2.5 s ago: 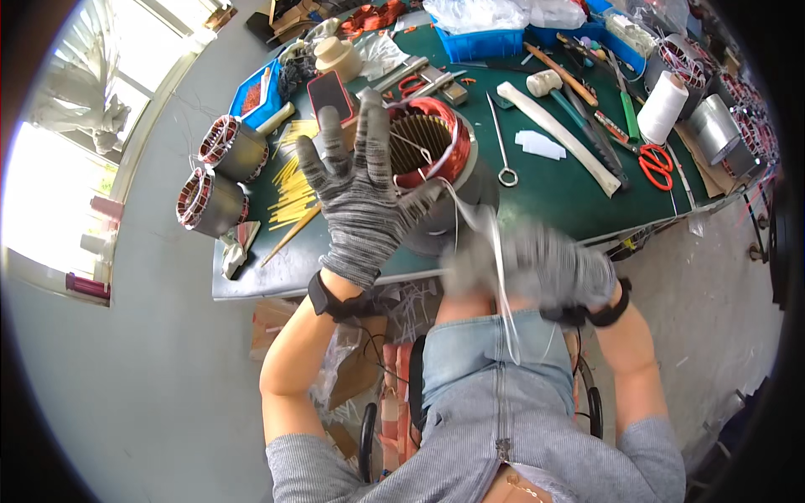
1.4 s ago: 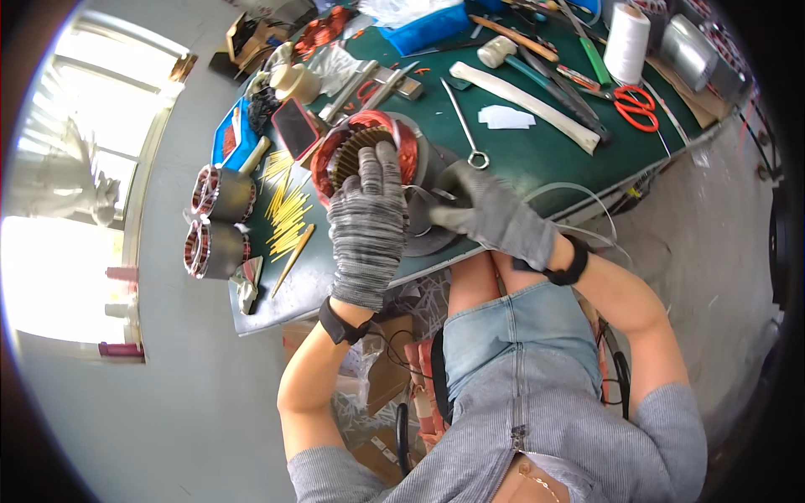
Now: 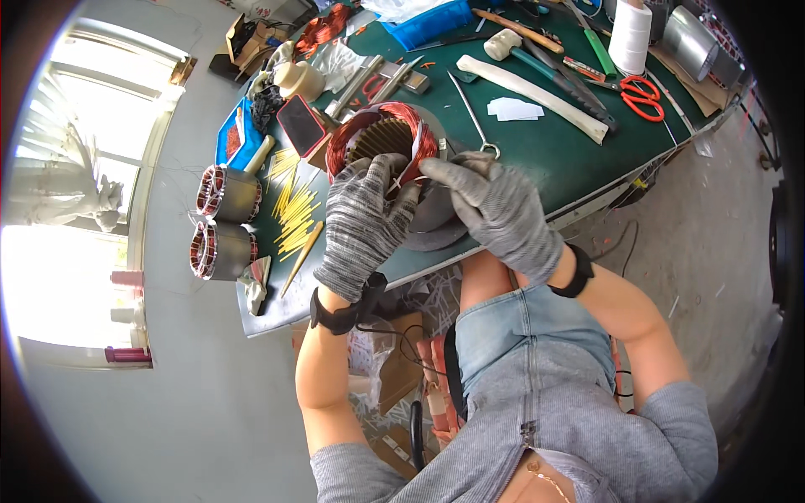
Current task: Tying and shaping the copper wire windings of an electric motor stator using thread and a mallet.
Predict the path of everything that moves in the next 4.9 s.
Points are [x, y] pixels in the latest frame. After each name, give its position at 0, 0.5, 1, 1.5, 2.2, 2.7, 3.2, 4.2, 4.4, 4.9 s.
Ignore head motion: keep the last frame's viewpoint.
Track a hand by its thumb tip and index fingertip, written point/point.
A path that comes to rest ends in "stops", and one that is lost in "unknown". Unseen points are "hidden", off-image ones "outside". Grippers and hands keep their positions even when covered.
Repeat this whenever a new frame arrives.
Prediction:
white lacing thread: [399, 181] [478, 251] [542, 212] [479, 242] [450, 208] [419, 226] [412, 137] [521, 185] [473, 248] [524, 198]
left hand: [413, 188]/[405, 164] [413, 182]/[329, 124] [419, 189]/[402, 178] [407, 188]/[399, 146] [422, 188]/[406, 155] [422, 192]/[407, 175] [414, 194]/[403, 179] [413, 191]/[398, 160] [412, 188]/[351, 130] [410, 186]/[402, 174]
right hand: [455, 195]/[426, 161] [480, 282]/[447, 270] [663, 286]/[660, 275] [480, 204]/[478, 179] [471, 224]/[460, 228] [413, 164]/[417, 178] [408, 74]/[413, 76] [452, 192]/[442, 152] [490, 273]/[464, 248] [644, 255]/[635, 234]

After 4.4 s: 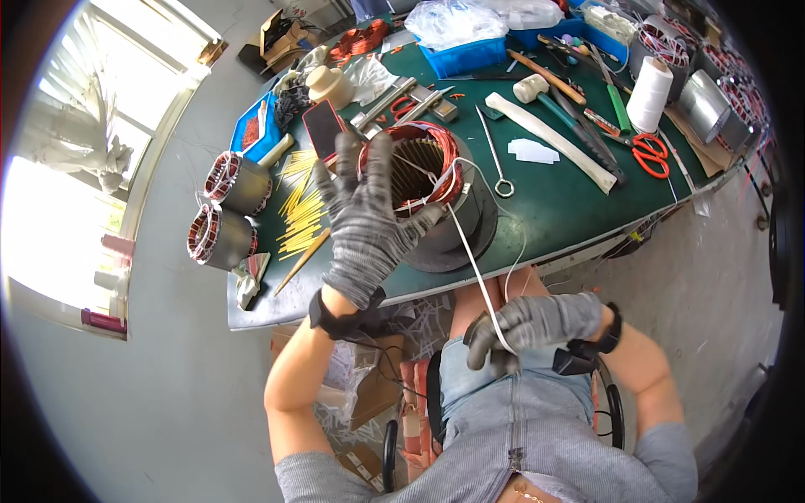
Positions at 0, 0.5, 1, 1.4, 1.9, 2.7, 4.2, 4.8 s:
white lacing thread: [478, 274] [526, 237] [475, 288] [482, 216] [544, 287] [529, 267] [461, 241] [488, 237]
thin wire lacing needle: [414, 166] hidden hidden hidden [712, 327] [692, 364] hidden hidden
left hand: [429, 210]/[384, 144] [428, 208]/[423, 195] [421, 211]/[421, 187] [425, 207]/[426, 178] [373, 204]/[379, 177] [422, 204]/[424, 185] [429, 211]/[427, 193] [435, 209]/[429, 190]
right hand: [491, 299]/[470, 273] [632, 301]/[626, 281] [641, 296]/[641, 277] [558, 224]/[533, 226] [714, 330]/[709, 333] [710, 349]/[711, 340] [470, 245]/[467, 234] [529, 272]/[529, 261]

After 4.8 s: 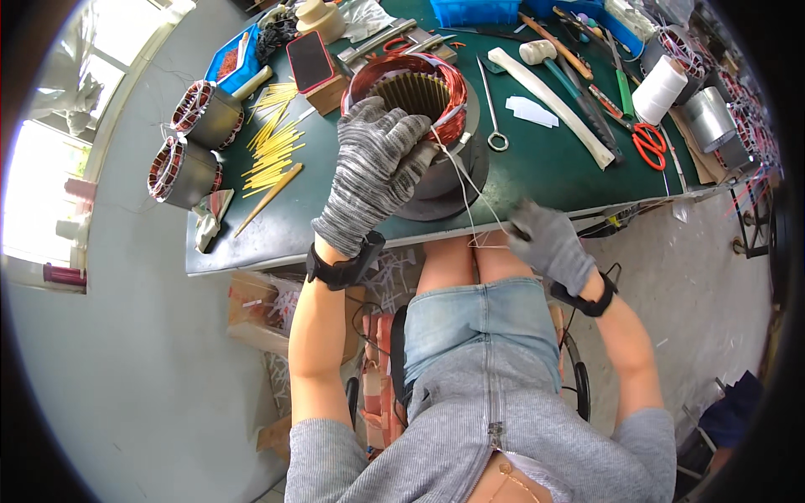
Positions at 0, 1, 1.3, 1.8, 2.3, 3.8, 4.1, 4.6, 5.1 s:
white lacing thread: [475, 191] [471, 210] [439, 165] [445, 163] [487, 162] [490, 188] [506, 253] [462, 177] [464, 193]
left hand: [431, 148]/[428, 125] [401, 149]/[416, 114] [412, 156]/[425, 106] [428, 156]/[415, 122] [417, 150]/[414, 131] [428, 150]/[403, 91] [432, 152]/[435, 139] [430, 151]/[433, 132] [421, 154]/[418, 141]
right hand: [516, 234]/[516, 223] [601, 234]/[600, 215] [445, 178]/[453, 169] [473, 155]/[474, 160] [491, 119]/[468, 98] [573, 273]/[566, 257] [593, 365]/[595, 362] [486, 193]/[460, 199] [467, 130]/[461, 152]

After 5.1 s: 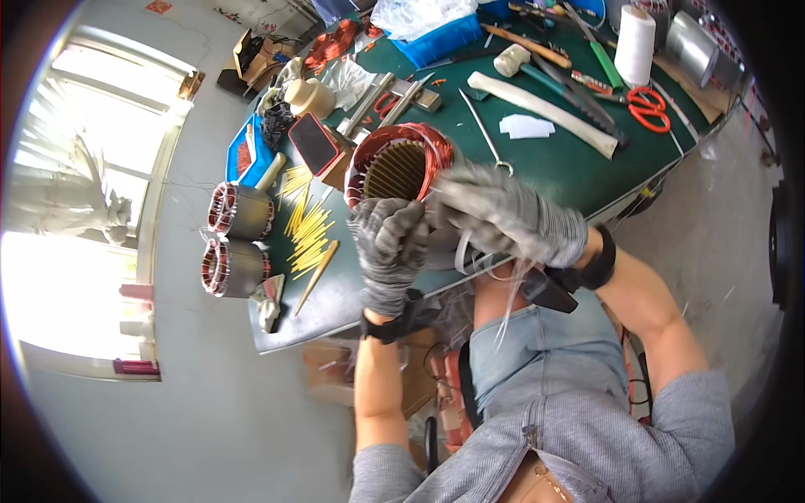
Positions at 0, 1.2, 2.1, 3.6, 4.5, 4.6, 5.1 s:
white lacing thread: [465, 251] [432, 200] [533, 230] [488, 241] [433, 202] [430, 203] [493, 258]
thin wire lacing needle: hidden hidden hidden [473, 137] [419, 160] [410, 164] [387, 174]
left hand: [428, 217]/[420, 208] [432, 213]/[420, 187] [429, 220]/[399, 188] [420, 221]/[405, 201] [419, 213]/[414, 180] [422, 214]/[416, 180] [418, 209]/[341, 155]
right hand: [451, 194]/[452, 215] [458, 210]/[432, 167] [680, 282]/[677, 265] [451, 161]/[436, 185] [451, 201]/[429, 160] [449, 201]/[430, 164] [468, 246]/[439, 235]

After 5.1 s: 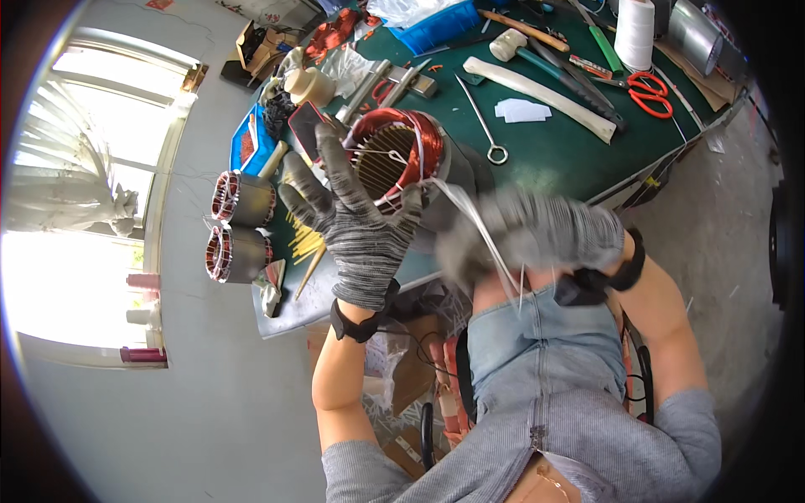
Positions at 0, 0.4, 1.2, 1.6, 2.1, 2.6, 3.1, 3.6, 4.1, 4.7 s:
motor stator with copper windings: [399, 163] [405, 163] [405, 162] [401, 162] [406, 157] [395, 154] [422, 125] [403, 164] [408, 165] [405, 154]
white lacing thread: [484, 239] [525, 197] [442, 210] [424, 200] [440, 129] [473, 194] [504, 269] [569, 244] [449, 212] [462, 263]
thin wire lacing needle: [380, 153] hidden hidden hidden [471, 77] [644, 176] [713, 253] [737, 296] hidden hidden
left hand: [412, 188]/[333, 135] [418, 195]/[389, 154] [417, 200]/[405, 168] [419, 189]/[405, 178] [418, 193]/[406, 177] [422, 198]/[416, 171] [420, 176]/[348, 149] [422, 196]/[408, 157] [418, 196]/[403, 151] [412, 191]/[400, 166]
right hand: [459, 226]/[430, 214] [653, 224]/[645, 210] [463, 236]/[451, 242] [449, 174]/[452, 185] [478, 119]/[470, 107] [441, 191]/[418, 152] [408, 179]/[377, 161] [727, 293]/[725, 283] [457, 240]/[452, 233] [430, 200]/[411, 198]

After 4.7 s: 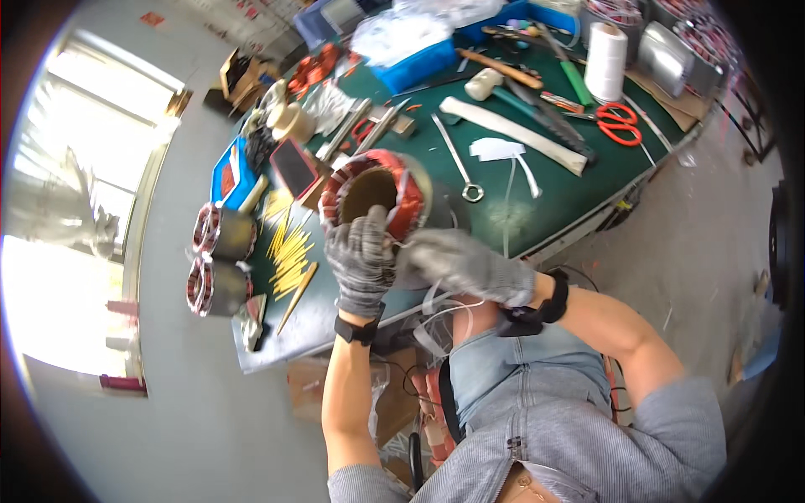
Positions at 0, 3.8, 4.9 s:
white lacing thread: [435, 302] [463, 237] [445, 195]
left hand: [384, 237]/[373, 213] [391, 233]/[380, 221] [393, 230]/[351, 199]
right hand: [403, 246]/[384, 245] [438, 170]/[425, 149] [522, 191]/[503, 172]

